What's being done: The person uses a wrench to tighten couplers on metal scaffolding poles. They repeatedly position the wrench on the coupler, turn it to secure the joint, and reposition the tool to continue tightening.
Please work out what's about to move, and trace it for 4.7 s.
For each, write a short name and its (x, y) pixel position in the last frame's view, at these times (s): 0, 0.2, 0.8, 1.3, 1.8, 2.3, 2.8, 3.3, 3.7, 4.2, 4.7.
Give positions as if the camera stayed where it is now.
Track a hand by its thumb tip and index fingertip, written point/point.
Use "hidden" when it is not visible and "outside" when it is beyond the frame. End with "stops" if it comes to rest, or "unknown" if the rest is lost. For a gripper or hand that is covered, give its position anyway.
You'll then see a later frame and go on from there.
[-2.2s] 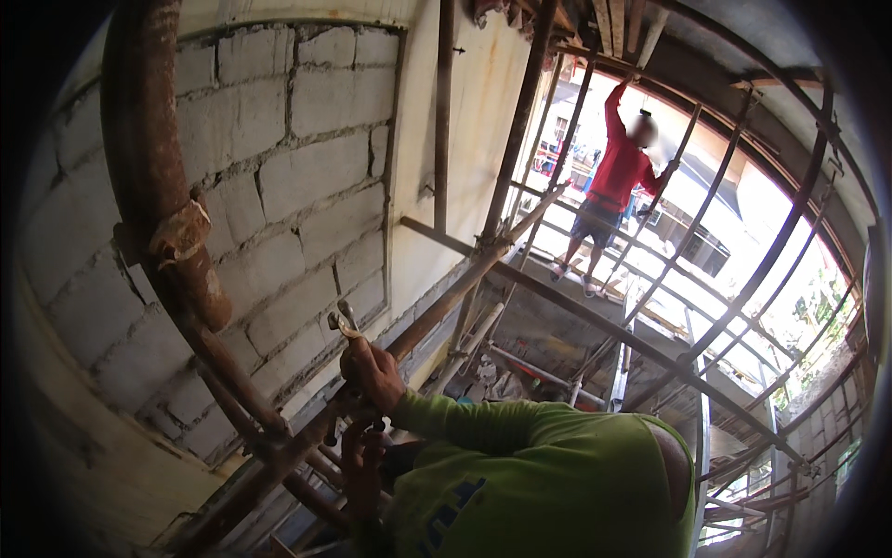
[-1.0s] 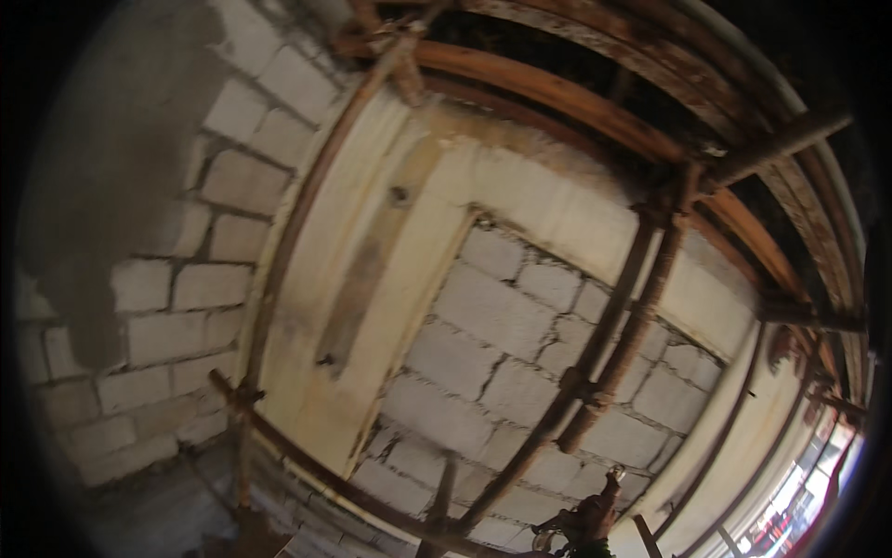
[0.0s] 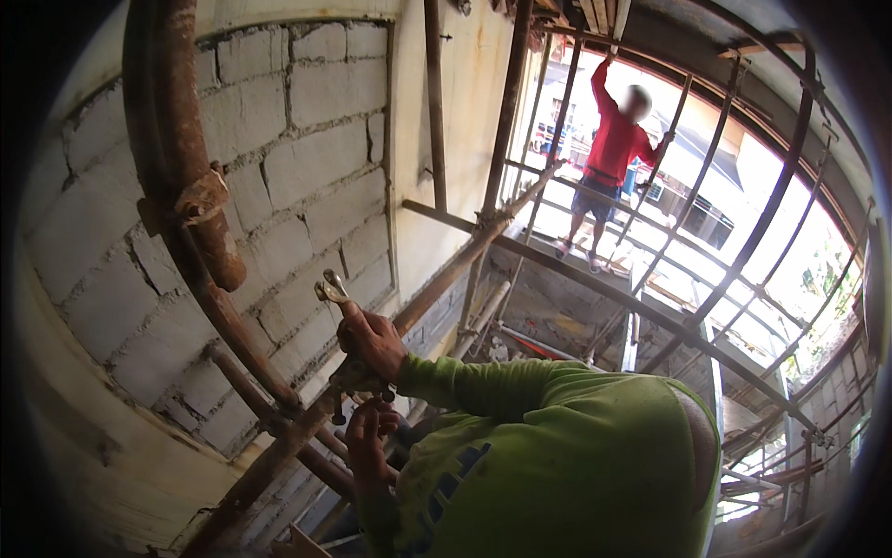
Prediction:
silver metal wrench: (336, 292) (340, 292) (356, 295) (353, 301) (353, 304) (358, 309) (367, 306) (361, 312) (358, 319) stops
metal scaffold coupler: (358, 381) (363, 379) (374, 379) (376, 384) (376, 388) (377, 387) (383, 380) (379, 387) (378, 392) (385, 400) (383, 402)
left hand: (369, 410)/(378, 398) (371, 412)/(379, 402) (374, 414)/(384, 406) (371, 424)/(380, 418) (369, 430)/(378, 424) (368, 461)/(365, 459) (368, 467)/(368, 466) (366, 465)/(366, 465) (365, 461)/(364, 460) (371, 451)/(369, 449) (370, 452)/(370, 453)
right hand: (349, 303)/(346, 339) (354, 302)/(351, 339) (369, 305)/(366, 339) (368, 309)/(363, 345) (366, 314)/(364, 350) (370, 317)/(370, 351) (379, 312)/(375, 346) (374, 318)/(369, 353) (373, 325)/(368, 359) stops

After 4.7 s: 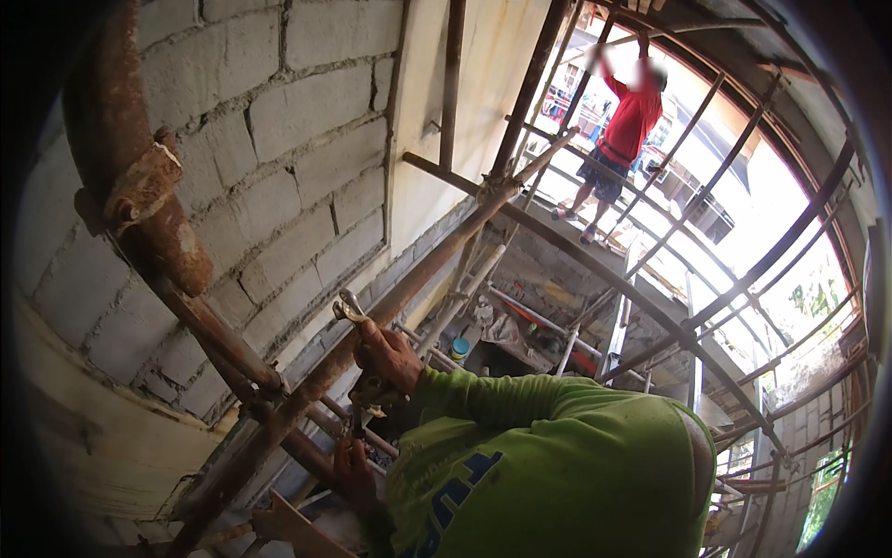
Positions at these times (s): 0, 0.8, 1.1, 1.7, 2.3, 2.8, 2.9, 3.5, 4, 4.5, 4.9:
silver metal wrench: (350, 310) (353, 304) (353, 306) (350, 313) (353, 313) (354, 316) (354, 317) (355, 318) (370, 319) stops
right hand: (367, 321)/(362, 355) (368, 315)/(362, 348) (367, 316)/(362, 350) (367, 323)/(363, 356) (370, 324)/(368, 357) (369, 327)/(365, 359) (371, 326)/(366, 359) (366, 329)/(366, 353) (366, 343)/(371, 353) (371, 339)/(371, 356) (384, 320)/(363, 328)

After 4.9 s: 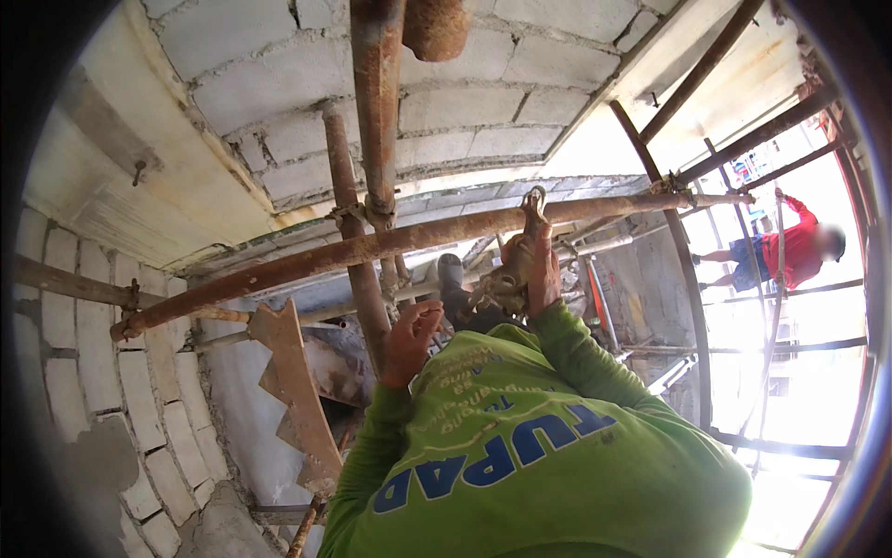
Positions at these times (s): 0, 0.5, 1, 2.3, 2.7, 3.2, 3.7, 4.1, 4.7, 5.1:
silver metal wrench: (534, 206) (492, 183) (484, 97) (441, 157) (439, 168) (421, 181) (412, 179) (412, 192) (418, 222) (426, 224)
metal scaffold coupler: (502, 286) (471, 264) (463, 175) (421, 212) (412, 219) (382, 221) stops
left hand: (439, 318)/(438, 301) (435, 278)/(437, 264) (423, 188)/(427, 178) (428, 227)/(422, 221) (424, 239)/(411, 232) (356, 232)/(333, 218) (360, 215)/(360, 213) (362, 223)/(360, 219) (349, 196)/(351, 190) (357, 185)/(361, 180)
right hand: (549, 224)/(515, 217) (505, 197)/(475, 220) (498, 108)/(464, 134) (430, 165)/(426, 183) (423, 187)/(422, 194) (406, 198)/(406, 200) (409, 173)/(404, 190) (404, 167)/(398, 186) (395, 170)/(394, 189) (393, 168)/(392, 185)

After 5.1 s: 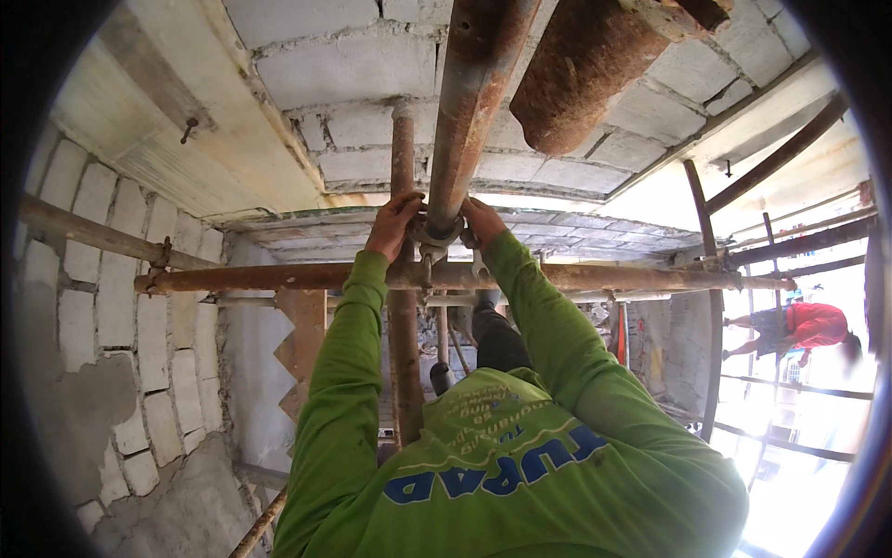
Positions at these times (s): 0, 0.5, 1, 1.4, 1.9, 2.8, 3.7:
silver metal wrench: (478, 258) (479, 261) (488, 256) (436, 173) hidden hidden hidden
right hand: (458, 193)/(452, 208) (455, 196)/(451, 215) (454, 201)/(452, 208) (448, 200)/(438, 194) (480, 181)/(460, 186) (473, 187)/(457, 189) (474, 180)/(452, 187)

